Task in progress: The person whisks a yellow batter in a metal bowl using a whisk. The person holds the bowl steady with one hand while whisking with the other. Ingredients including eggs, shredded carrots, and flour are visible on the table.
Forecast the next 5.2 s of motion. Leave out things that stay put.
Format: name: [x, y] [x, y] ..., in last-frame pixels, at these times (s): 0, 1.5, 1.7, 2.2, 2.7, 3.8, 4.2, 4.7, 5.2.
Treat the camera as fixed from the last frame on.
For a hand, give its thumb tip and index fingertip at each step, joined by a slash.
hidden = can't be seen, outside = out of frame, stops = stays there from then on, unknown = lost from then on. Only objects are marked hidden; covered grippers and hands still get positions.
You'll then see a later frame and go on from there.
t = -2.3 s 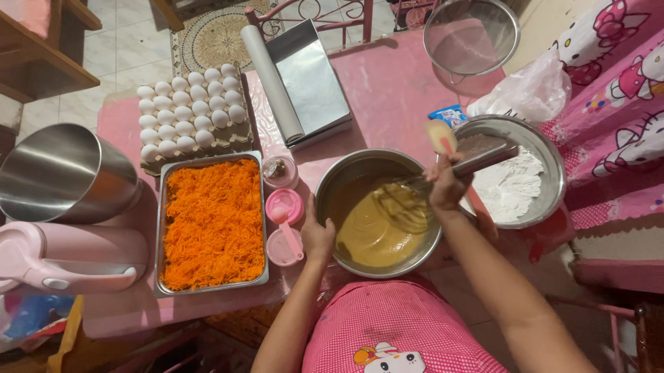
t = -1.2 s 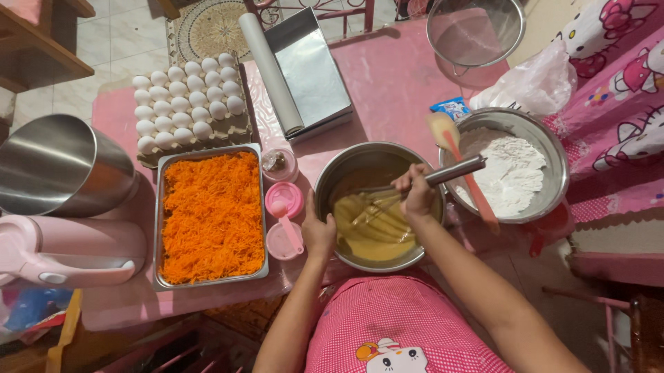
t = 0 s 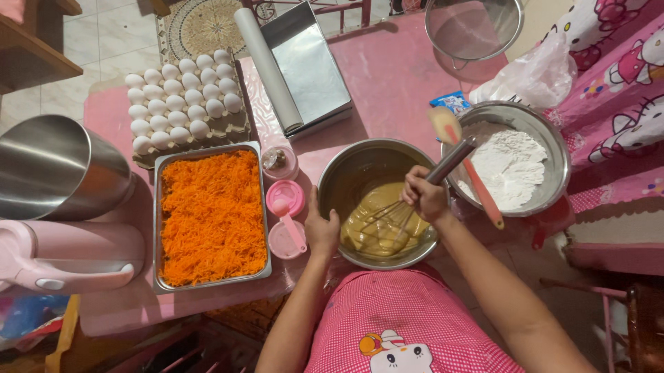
metal balloon whisk: [417, 190] [499, 180] [499, 181] [498, 181] [498, 180] [449, 192] [409, 176] [437, 157] [418, 193]
right hand: [406, 175]/[410, 184] [514, 153]/[513, 166] [516, 152]/[516, 166] [514, 152]/[512, 168] [517, 152]/[512, 169] [445, 172]/[447, 186] [413, 151]/[409, 162] [439, 132]/[438, 139] [411, 174]/[416, 185]

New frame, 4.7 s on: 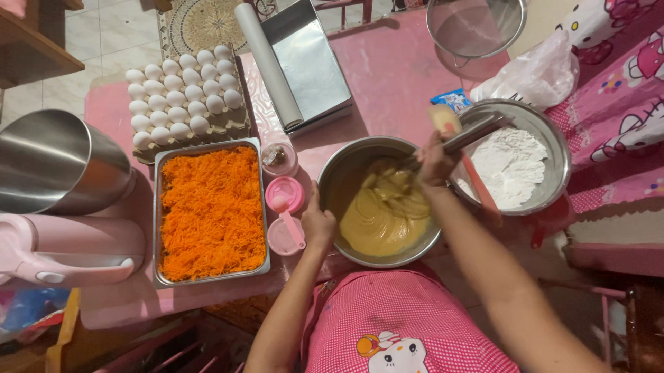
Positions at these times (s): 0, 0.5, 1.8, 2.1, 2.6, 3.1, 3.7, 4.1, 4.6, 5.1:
metal balloon whisk: [436, 153] [416, 190] [453, 192] [450, 190] [449, 188] [447, 187] [402, 161] [428, 168] [413, 181] [461, 149]
left hand: [325, 213]/[315, 180] [322, 210]/[311, 177] [321, 203]/[309, 182] stops
right hand: [437, 128]/[437, 136] [409, 171]/[414, 181] [450, 172]/[453, 184] [447, 169]/[450, 181] [445, 168]/[450, 180] [449, 168]/[451, 177] [406, 134]/[405, 145] [422, 149]/[425, 156] [407, 160]/[409, 169] [468, 119]/[469, 129]

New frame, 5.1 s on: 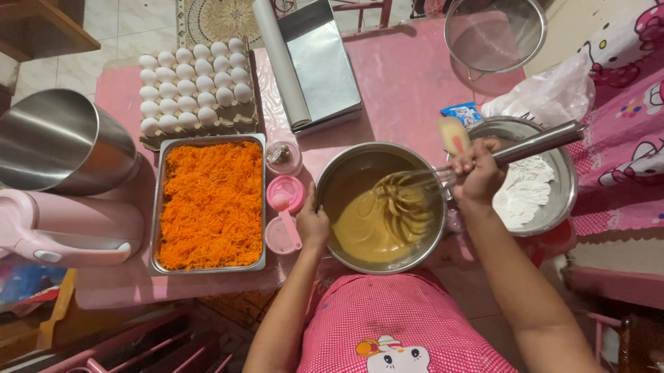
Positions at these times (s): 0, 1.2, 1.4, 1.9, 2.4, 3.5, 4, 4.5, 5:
metal balloon whisk: [469, 168] [422, 195] [446, 183] [431, 205] [479, 197] [420, 167] [454, 183] [411, 194] [465, 171]
right hand: [479, 139]/[479, 149] [415, 174]/[418, 183] [448, 158]/[450, 167] [427, 185]/[430, 192] [486, 173]/[486, 186] [420, 147]/[425, 152] [445, 157]/[448, 169] [405, 171]/[409, 180] [465, 146]/[461, 158]

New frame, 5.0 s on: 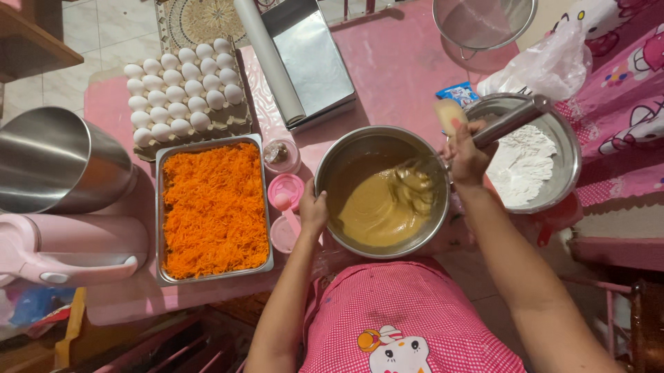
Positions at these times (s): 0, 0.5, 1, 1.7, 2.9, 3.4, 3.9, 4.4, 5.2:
metal balloon whisk: [464, 147] [414, 173] [445, 146] [460, 157] [414, 154] [448, 149] [405, 173] [445, 138] [475, 156]
right hand: [461, 121]/[458, 134] [401, 157]/[407, 165] [468, 119]/[452, 137] [459, 130]/[460, 139] [419, 127]/[417, 141] [455, 121]/[456, 128] [384, 164]/[391, 172] [453, 110]/[449, 119] [476, 131]/[474, 141]

